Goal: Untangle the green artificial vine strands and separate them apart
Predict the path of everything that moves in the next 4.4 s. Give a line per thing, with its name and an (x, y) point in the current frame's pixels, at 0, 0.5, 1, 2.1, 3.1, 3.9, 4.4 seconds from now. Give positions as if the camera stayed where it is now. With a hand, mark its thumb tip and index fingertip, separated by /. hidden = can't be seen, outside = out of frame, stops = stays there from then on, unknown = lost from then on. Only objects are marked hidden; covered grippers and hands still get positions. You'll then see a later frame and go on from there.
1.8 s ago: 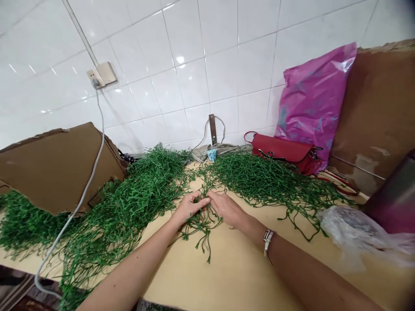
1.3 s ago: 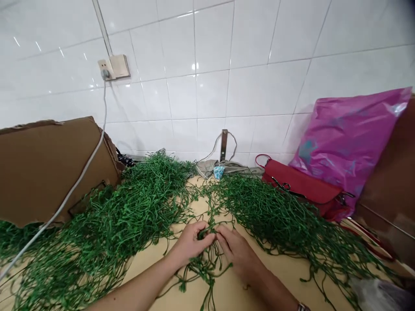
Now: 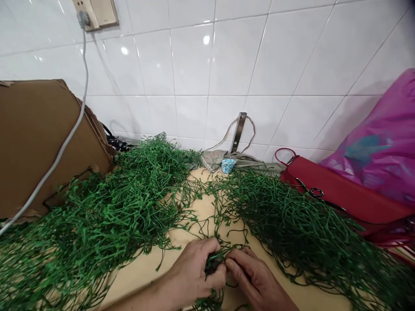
bunch of green artificial vine strands: (215, 266) (217, 273) (205, 282) (217, 295) (217, 297) (221, 298) (206, 286)
thin forked green vine strand: hidden hidden (267, 310) outside stops
left hand: (221, 268)/(212, 265) (226, 263)/(221, 275) (206, 231)/(207, 245) (219, 242)/(222, 257) (219, 248)/(221, 251) (229, 251)/(229, 256) (209, 229)/(209, 233)
right hand: (226, 259)/(231, 281) (231, 256)/(238, 277) (243, 229)/(245, 248) (236, 247)/(229, 237) (222, 252)/(221, 248) (243, 248)/(235, 251) (274, 201)/(265, 204)

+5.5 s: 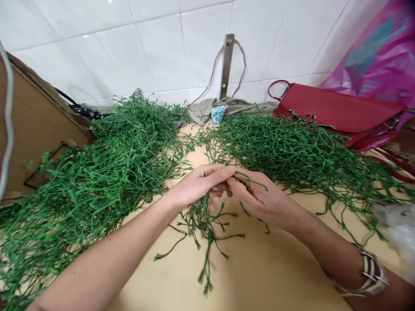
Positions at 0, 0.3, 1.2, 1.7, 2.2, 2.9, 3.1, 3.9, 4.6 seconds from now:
bunch of green artificial vine strands: (206, 212) (205, 211) (212, 202) (212, 203) (214, 205) (214, 207) (214, 206) (214, 207) (206, 203)
left hand: (238, 168)/(230, 186) (214, 138)/(199, 167) (224, 161)/(223, 158) (223, 160)/(221, 163) (235, 169)/(223, 171) (230, 168)/(221, 169) (226, 163)/(218, 165) (232, 166)/(228, 169) (222, 156)/(212, 153)
right hand: (227, 179)/(224, 191) (252, 154)/(260, 179) (230, 166)/(227, 166) (230, 167)/(224, 162) (231, 169)/(227, 174) (229, 170)/(230, 171) (224, 181)/(223, 166) (234, 168)/(225, 181) (289, 134)/(300, 103)

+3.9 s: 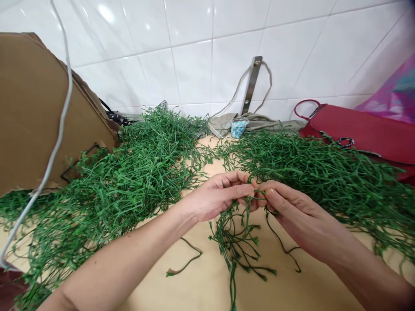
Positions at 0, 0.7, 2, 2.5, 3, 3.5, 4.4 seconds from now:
bunch of green artificial vine strands: (237, 229) (227, 223) (245, 242) (244, 233) (251, 247) (244, 234) (250, 205)
left hand: (264, 188)/(255, 189) (247, 174)/(235, 169) (246, 173)/(235, 174) (250, 181)/(243, 181) (245, 172)/(235, 177) (235, 163)/(232, 168) (263, 193)/(256, 183)
right hand: (262, 189)/(248, 201) (329, 161)/(343, 128) (253, 204)/(246, 206) (252, 188)/(250, 195) (250, 216)/(265, 241) (336, 166)/(300, 159) (262, 181)/(262, 188)

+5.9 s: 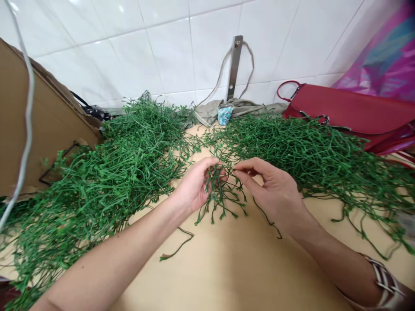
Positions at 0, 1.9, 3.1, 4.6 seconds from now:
bunch of green artificial vine strands: (220, 186) (222, 199) (220, 190) (223, 190)
left hand: (218, 161)/(219, 163) (231, 162)/(225, 163) (233, 164)/(225, 169) (213, 147)/(210, 149)

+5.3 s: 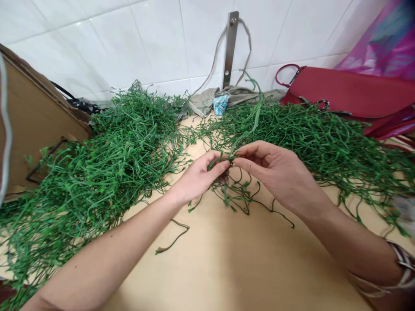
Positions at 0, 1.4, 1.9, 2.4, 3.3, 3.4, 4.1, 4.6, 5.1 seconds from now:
bunch of green artificial vine strands: (230, 180) (228, 182) (224, 176) (230, 178) (202, 177) (206, 169) (194, 157) (185, 151) (214, 165)
bent green vine strand with bud: (178, 237) (178, 237) (178, 237) (178, 237) (178, 237) (178, 237) (178, 237) (161, 249) hidden
U-shaped green vine strand: hidden hidden hidden hidden (198, 240) (198, 240) (198, 240) (198, 227) hidden
left hand: (236, 164)/(232, 163) (235, 162)/(227, 167) (226, 150)/(220, 155) (239, 155)/(232, 161) (218, 129)/(207, 149) (213, 126)/(202, 147) (190, 119)/(183, 139) (179, 110)/(175, 132) (217, 122)/(211, 136)
right hand: (232, 158)/(235, 157) (266, 145)/(270, 147) (328, 111)/(305, 105) (243, 151)/(241, 146) (379, 82)/(395, 111) (392, 78)/(362, 109) (220, 217)/(223, 185) (173, 274)/(156, 255) (223, 172)/(211, 171)

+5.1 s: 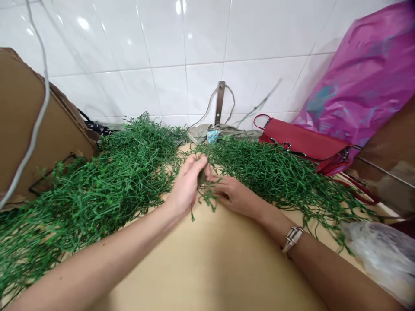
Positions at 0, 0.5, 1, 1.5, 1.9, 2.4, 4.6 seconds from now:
bunch of green artificial vine strands: (205, 186) (206, 188) (211, 193) (211, 193) (208, 200) (215, 204) (209, 199)
left hand: (209, 155)/(204, 164) (209, 168)/(207, 171) (216, 177)/(213, 178) (214, 175)/(211, 181) (218, 176)/(213, 182) (220, 178)/(219, 192) (213, 172)/(211, 175)
right hand: (213, 193)/(204, 192) (220, 175)/(216, 172) (215, 178)/(215, 175) (219, 177)/(218, 175) (212, 181)/(216, 183) (219, 185)/(225, 184) (252, 162)/(247, 159)

